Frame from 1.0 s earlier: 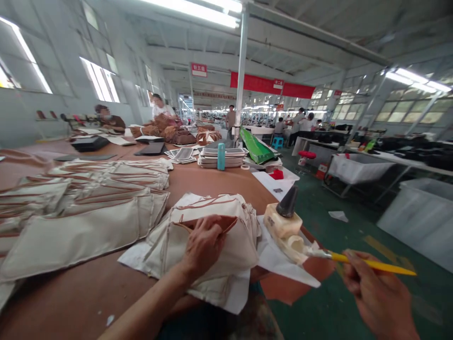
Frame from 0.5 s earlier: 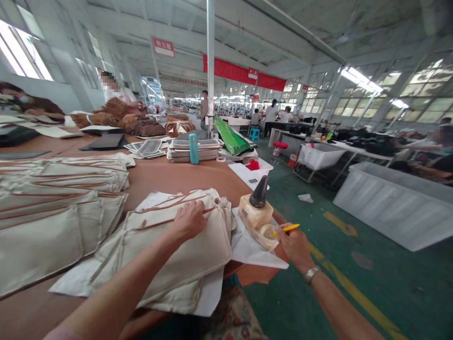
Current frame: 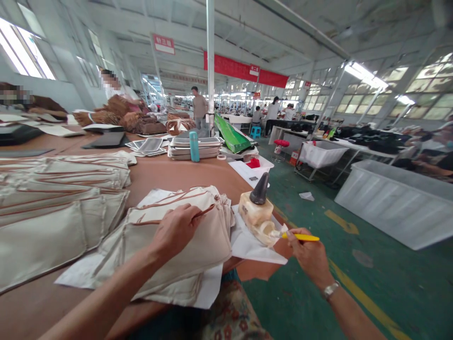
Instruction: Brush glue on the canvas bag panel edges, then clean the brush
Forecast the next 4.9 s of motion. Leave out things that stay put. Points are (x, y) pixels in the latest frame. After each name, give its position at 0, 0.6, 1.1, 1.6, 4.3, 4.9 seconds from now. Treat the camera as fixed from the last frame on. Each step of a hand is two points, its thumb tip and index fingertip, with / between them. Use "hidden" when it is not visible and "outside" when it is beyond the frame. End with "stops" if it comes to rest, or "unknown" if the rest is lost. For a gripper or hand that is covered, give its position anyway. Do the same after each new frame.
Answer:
yellow-handled glue brush: (297, 237) (297, 241) (286, 253) (267, 262) hidden (229, 244)
cream canvas bag panel with brown trim: (177, 246) (173, 262) (168, 280) (162, 292) (126, 335) outside
left hand: (202, 216)/(199, 221) (194, 238)/(195, 244) (198, 260)/(206, 257) (202, 275)/(212, 273) (160, 261)/(157, 261) (180, 269)/(185, 268)
right hand: (291, 232)/(290, 235) (293, 240)/(294, 241) (278, 244)/(278, 251) (258, 257)/(258, 261) unknown

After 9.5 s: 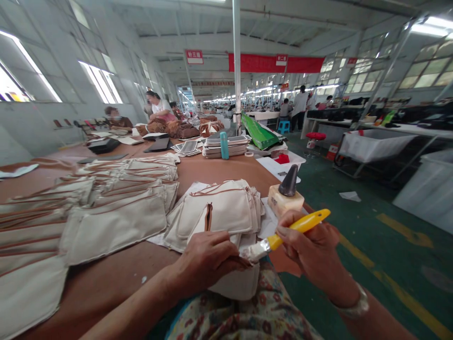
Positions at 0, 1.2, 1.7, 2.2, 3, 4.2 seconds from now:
yellow-handled glue brush: (287, 233) hidden (275, 219) (275, 223) (280, 239) (243, 248)
cream canvas bag panel with brown trim: (223, 260) (194, 260) (200, 265) (198, 270) (190, 287) (190, 292)
left hand: (242, 265)/(236, 262) (195, 210)/(189, 215) (220, 225)/(215, 223) (222, 240)/(220, 239) (206, 260)/(200, 264) (213, 263)/(212, 265)

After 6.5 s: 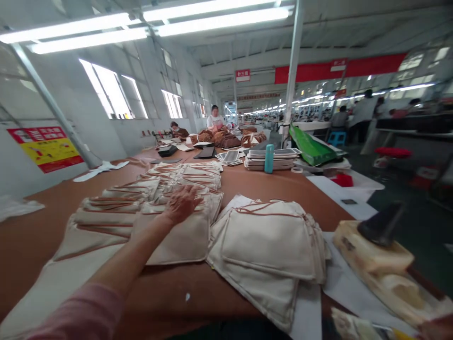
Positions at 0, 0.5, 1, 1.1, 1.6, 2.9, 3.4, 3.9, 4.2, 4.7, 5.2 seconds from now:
yellow-handled glue brush: hidden hidden outside outside hidden hidden outside outside (450, 294) outside outside
cream canvas bag panel with brown trim: (268, 240) (272, 235) (292, 285) (303, 318) outside outside outside (269, 287) (267, 282) (271, 289) (280, 316)
left hand: (205, 198)/(204, 192) (292, 213)/(289, 214) (314, 251)/(315, 254) (326, 272)/(327, 274) (358, 339)/(340, 330) outside outside/(360, 336) (233, 200)/(236, 215) (270, 245)/(267, 238) (289, 244)/(285, 246) (303, 280)/(298, 282)

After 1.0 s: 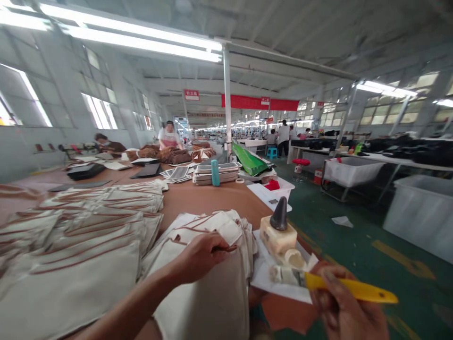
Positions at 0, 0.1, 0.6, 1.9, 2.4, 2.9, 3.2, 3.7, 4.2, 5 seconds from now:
yellow-handled glue brush: (331, 285) (325, 284) (325, 309) outside (322, 298) (310, 267) (307, 256) (325, 281) (343, 283) (355, 316)
cream canvas bag panel with brown trim: (202, 297) (205, 325) outside outside outside (193, 311) (192, 306) (194, 312) (189, 336) outside
left hand: (224, 256)/(227, 258) (225, 271)/(230, 273) (225, 318)/(225, 318) outside (239, 326)/(225, 314) (155, 227)/(163, 243) (200, 265)/(201, 257) (217, 257)/(215, 260) (218, 287)/(216, 292) (188, 329)/(181, 336)
right hand: (325, 276)/(324, 288) (321, 274)/(321, 282) (303, 295)/(303, 302) outside unknown

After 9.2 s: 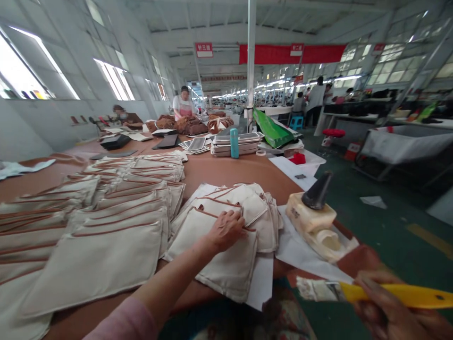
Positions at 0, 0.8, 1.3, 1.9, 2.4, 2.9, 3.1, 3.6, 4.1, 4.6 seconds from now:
yellow-handled glue brush: (375, 294) (350, 284) (382, 291) outside outside outside outside outside (402, 298) (393, 282)
cream canvas bag panel with brown trim: (212, 251) outside outside (243, 330) (247, 335) (232, 288) (231, 288) (237, 290) (235, 287) (235, 292)
left hand: (246, 235)/(243, 229) (275, 300)/(284, 285) (280, 336)/(278, 334) outside (302, 328)/(270, 300) (190, 205)/(196, 220) (230, 236)/(227, 231) (246, 248)/(244, 251) (249, 231)/(243, 234) (249, 239)/(249, 238)
right hand: (357, 277)/(358, 281) (343, 268)/(343, 275) (373, 276)/(367, 279) (400, 334)/outside outside outside outside (441, 295)/(448, 309) (396, 278)/(398, 288) (384, 265)/(383, 271)

